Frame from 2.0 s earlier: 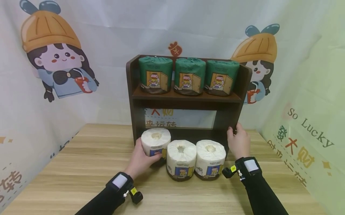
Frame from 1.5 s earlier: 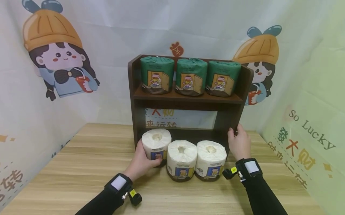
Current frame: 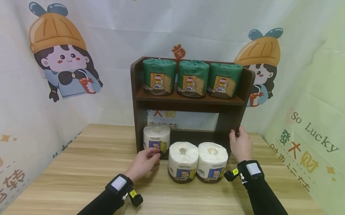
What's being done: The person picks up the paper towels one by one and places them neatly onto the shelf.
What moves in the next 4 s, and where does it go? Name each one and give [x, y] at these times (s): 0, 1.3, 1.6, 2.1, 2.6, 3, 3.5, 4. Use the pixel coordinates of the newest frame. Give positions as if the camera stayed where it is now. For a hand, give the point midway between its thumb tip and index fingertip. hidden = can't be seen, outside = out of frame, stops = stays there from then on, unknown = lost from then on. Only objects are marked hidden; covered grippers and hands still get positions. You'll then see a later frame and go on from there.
left hand: [157, 149] [169, 143] [173, 149] [176, 155] [176, 155] [176, 154] [177, 155] [174, 149]

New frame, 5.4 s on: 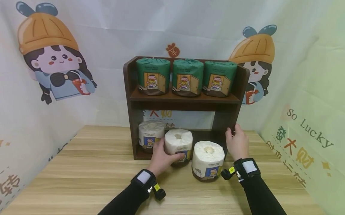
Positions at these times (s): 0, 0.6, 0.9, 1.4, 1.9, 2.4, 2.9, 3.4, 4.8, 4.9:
white wrapped paper roll: [178, 148] [179, 145] [178, 144] [178, 140] [177, 137] stops
left hand: [172, 141] [170, 145] [175, 152] [179, 149] [178, 147] [179, 147] [190, 148] [198, 153] stops

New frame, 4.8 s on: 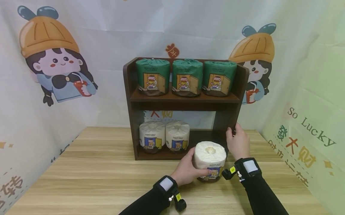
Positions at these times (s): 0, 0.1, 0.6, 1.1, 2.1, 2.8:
white wrapped paper roll: [210, 161] [210, 161] [209, 156] [207, 151] [206, 147] [206, 144]
left hand: [200, 154] [200, 154] [199, 150] [198, 146] [194, 148] [198, 152]

